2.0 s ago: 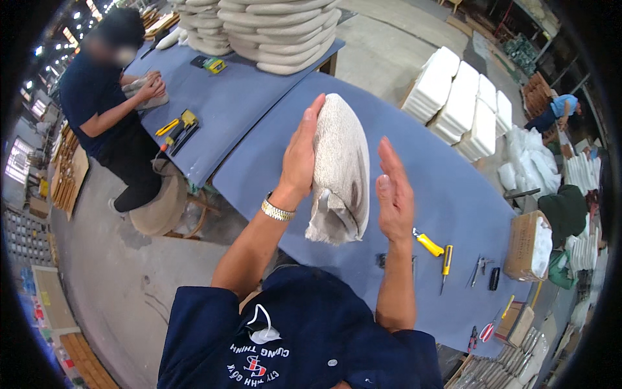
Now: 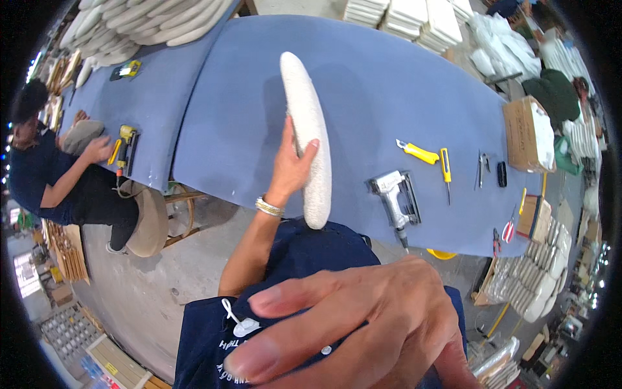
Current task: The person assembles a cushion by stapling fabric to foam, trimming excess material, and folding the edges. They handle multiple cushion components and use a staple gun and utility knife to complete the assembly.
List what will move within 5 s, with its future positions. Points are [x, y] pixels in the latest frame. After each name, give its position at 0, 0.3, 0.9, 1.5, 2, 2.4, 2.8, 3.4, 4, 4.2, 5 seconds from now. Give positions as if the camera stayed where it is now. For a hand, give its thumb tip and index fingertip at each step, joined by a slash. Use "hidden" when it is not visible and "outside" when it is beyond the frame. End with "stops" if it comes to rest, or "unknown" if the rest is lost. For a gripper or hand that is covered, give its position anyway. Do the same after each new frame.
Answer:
cream fabric-covered cushion: [311, 136] [300, 140] [299, 177] [310, 177] [323, 189] [325, 185] [429, 100] [271, 149] [319, 155] [325, 137] [324, 131]
yellow utility knife: [419, 152] [419, 152] [419, 152] [419, 152] [419, 152] [419, 152] [419, 152] [419, 152] [419, 152] [419, 152] [421, 138]
left hand: [316, 140]/[289, 117] [298, 93]/[286, 91] [336, 189]/[341, 147] [359, 174]/[361, 142] [358, 140]/[359, 137] [367, 130]/[369, 128] [421, 169]/[411, 76] [190, 196]/[192, 165] [257, 210]/[273, 200] [285, 185]/[306, 180] [295, 81]/[286, 66]
right hand: outside outside [410, 109]/[389, 101] [403, 118]/[379, 110] [400, 122]/[377, 117] [404, 138]/[388, 119] [493, 177]/[490, 106] [358, 119]/[356, 112] [379, 70]/[365, 61] [350, 76]/[359, 67] [416, 142]/[425, 139]

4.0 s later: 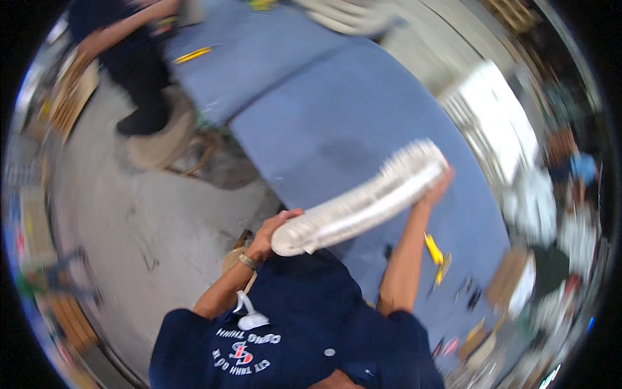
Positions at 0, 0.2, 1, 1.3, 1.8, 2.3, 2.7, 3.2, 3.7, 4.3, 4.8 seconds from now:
cream fabric-covered cushion: [362, 204] [373, 192] [387, 192] [362, 183] [362, 177] [363, 178] [379, 190] stops
yellow utility knife: [433, 249] [433, 249] [439, 239] [390, 225] [356, 228] [377, 213] [390, 225] [420, 185] [426, 182] [426, 182] [418, 191]
left hand: [282, 213]/[298, 213] [317, 209]/[334, 215] [395, 141]/[392, 122] [422, 153]/[425, 134] [427, 145]/[423, 133] [423, 141]/[415, 134] [421, 155]/[420, 152] [423, 156]/[417, 157] stops
right hand: [444, 169]/[438, 156] [422, 160]/[429, 156] [432, 238]/[440, 240] [385, 225]/[382, 223] [349, 220]/[355, 222] [371, 205]/[380, 209] [395, 216]/[393, 216] [423, 171]/[421, 182] [430, 170]/[426, 181] [427, 170]/[426, 180] [420, 179]/[421, 188]

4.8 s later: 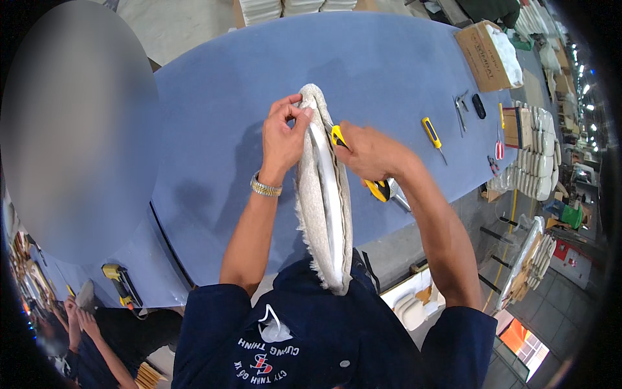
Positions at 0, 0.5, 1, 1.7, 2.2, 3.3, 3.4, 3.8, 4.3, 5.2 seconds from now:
cream fabric-covered cushion: [324, 191] [324, 192] [324, 195] [325, 203] [323, 206] [332, 216] [331, 215] [334, 211] stops
yellow utility knife: [350, 154] [355, 186] [360, 226] [356, 275] [355, 272] [357, 272] [359, 272] [361, 268] [363, 282] [358, 300]
thin cream fabric strip: hidden hidden hidden hidden hidden [330, 180] [332, 180] [344, 183] [349, 184] [333, 186]
left hand: [309, 111]/[305, 119] [300, 113]/[299, 123] [296, 103]/[295, 112] [291, 94]/[297, 103] [307, 173]/[300, 169] [340, 193]/[349, 203] [342, 193]/[349, 204] [359, 197]/[361, 208] [363, 196]/[364, 207] [356, 181]/[357, 190]
right hand: [338, 148]/[348, 146] [342, 178]/[353, 174] [348, 222]/[359, 214] [346, 269]/[356, 264] [345, 265]/[354, 261] [349, 263]/[355, 256] [350, 264]/[357, 257] [353, 260]/[361, 253] [353, 277]/[362, 270] [348, 299]/[357, 290]

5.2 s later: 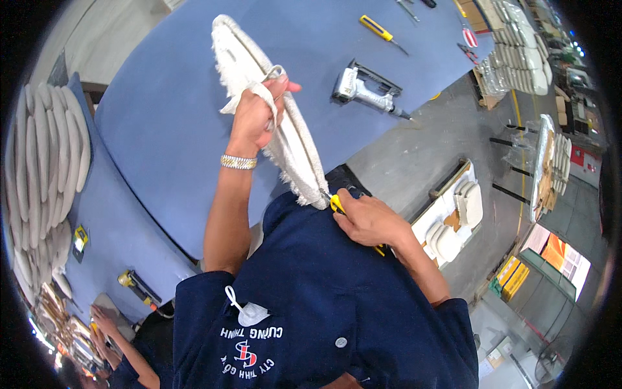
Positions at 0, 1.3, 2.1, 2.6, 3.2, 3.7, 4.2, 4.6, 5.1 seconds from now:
cream fabric-covered cushion: [275, 115] [239, 135] [239, 135] [239, 135] [237, 143] [234, 133] [187, 142] [211, 107] [432, 124]
yellow utility knife: [347, 215] [369, 65] stops
thin cream fabric strip: [266, 93] [330, 148] [404, 204] [450, 91] hidden hidden hidden hidden hidden
left hand: [286, 79]/[296, 90] [334, 137]/[333, 130] [432, 128]/[430, 115] [430, 135]/[421, 121] [275, 178]/[252, 179] [220, 162]/[210, 167] [217, 137]/[237, 126] [258, 117]/[281, 104] [287, 132]/[313, 108]
right hand: [336, 217]/[346, 206] [328, 125]/[303, 127] [401, 201]/[402, 202] [455, 96]/[458, 96] [391, 147]/[390, 149] [271, 146]/[273, 131] [245, 199]/[214, 156] [346, 116]/[337, 90] [480, 141]/[480, 125]

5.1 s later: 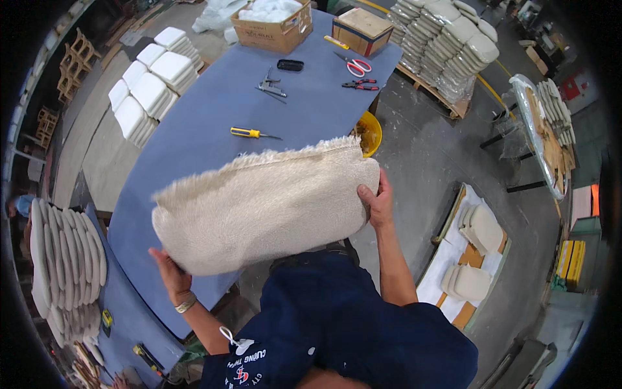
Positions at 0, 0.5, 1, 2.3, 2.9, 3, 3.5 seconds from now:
cream fabric-covered cushion: [267, 207] [186, 237] [204, 260] [194, 240] [201, 261] [201, 264] [207, 272]
yellow-handled screwdriver: [250, 133] [250, 133] [250, 133] [249, 129] [244, 186] [238, 203] [241, 200]
left hand: [150, 251]/[174, 232] [95, 234]/[92, 228] [207, 231]/[193, 224] [216, 230]/[214, 215] [207, 216]/[203, 202] stops
right hand: [358, 187]/[364, 166] [277, 257]/[265, 236] [269, 220]/[266, 208] [259, 124]/[261, 113] [226, 162]/[228, 145] [224, 181]/[226, 171] [227, 172]/[231, 170]

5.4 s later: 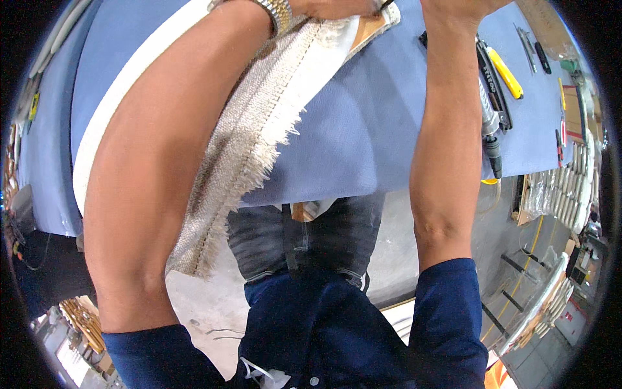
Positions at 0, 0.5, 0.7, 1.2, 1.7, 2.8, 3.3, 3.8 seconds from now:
cream fabric-covered cushion: [248, 122] [212, 99] [176, 158] [181, 125] [166, 143] [78, 80] [113, 123] [55, 241]
yellow utility knife: [502, 71] [502, 71] [502, 71] [502, 71] [502, 71] [502, 71] [502, 71] [487, 52]
yellow-handled screwdriver: hidden hidden outside [388, 43] [202, 224] hidden [525, 40] [529, 98]
left hand: [370, 9]/outside [394, 54]/outside [154, 169]/[130, 119] [114, 160]/[117, 132] [109, 146]/[107, 123] [144, 195]/[90, 152] [136, 270]/[115, 235] [122, 303]/[62, 232]

